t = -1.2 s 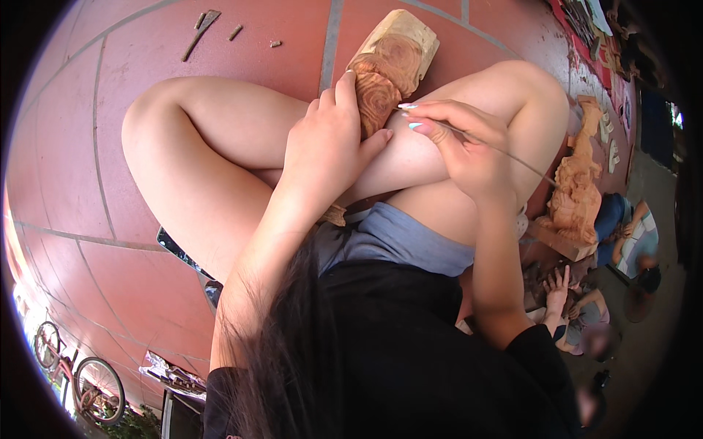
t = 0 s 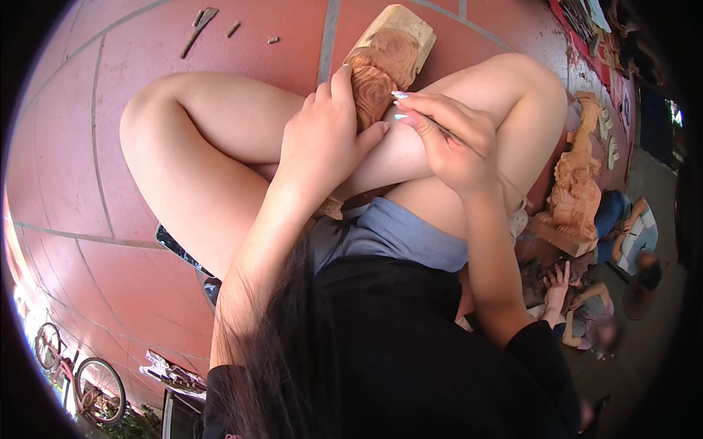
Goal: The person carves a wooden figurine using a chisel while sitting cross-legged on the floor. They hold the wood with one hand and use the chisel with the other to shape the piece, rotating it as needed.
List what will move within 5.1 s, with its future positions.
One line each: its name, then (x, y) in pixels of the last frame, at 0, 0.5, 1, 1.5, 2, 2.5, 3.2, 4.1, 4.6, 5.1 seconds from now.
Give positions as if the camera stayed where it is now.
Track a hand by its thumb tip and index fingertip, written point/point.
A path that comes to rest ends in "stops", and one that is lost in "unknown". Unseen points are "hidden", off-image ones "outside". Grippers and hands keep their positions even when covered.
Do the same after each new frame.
long thin metal chisel: (456, 138) (457, 138) (457, 138) (477, 139) (497, 109) (499, 112) hidden (499, 112) (502, 118) (465, 128)
left hand: (379, 127)/(339, 68) (379, 124)/(341, 69) (380, 126)/(341, 71) (381, 126)/(341, 71) (388, 108)/(341, 70) (381, 95)/(338, 73) (385, 96)/(341, 72) (387, 110)/(335, 78) (377, 83)/(334, 75) (372, 99)/(336, 71)
right hand: (406, 113)/(409, 102) (407, 110)/(409, 99) (408, 110)/(410, 98) (412, 114)/(412, 105) (464, 94)/(449, 77) (470, 99)/(452, 82) unknown

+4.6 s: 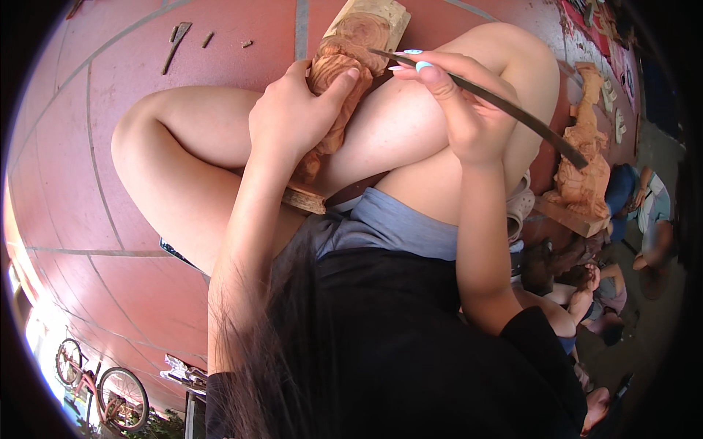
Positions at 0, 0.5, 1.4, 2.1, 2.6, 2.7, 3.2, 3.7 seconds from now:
long thin metal chisel: (481, 92) (444, 108) (449, 99) (451, 101) (448, 103) (455, 102) (459, 101) (526, 66)
left hand: (349, 72)/(309, 70) (346, 90)/(311, 66) (350, 116)/(311, 70) (313, 65)/(312, 69) (312, 63)/(312, 71) (312, 63)/(312, 72) (312, 60)/(310, 72) (355, 106)/(329, 81)
right hand: (419, 71)/(415, 58) (385, 88)/(391, 78) (386, 88)/(386, 77) (380, 86)/(381, 78) (379, 88)/(381, 79) (380, 89)/(382, 82) (384, 94)/(385, 86) (519, 55)/(481, 40)

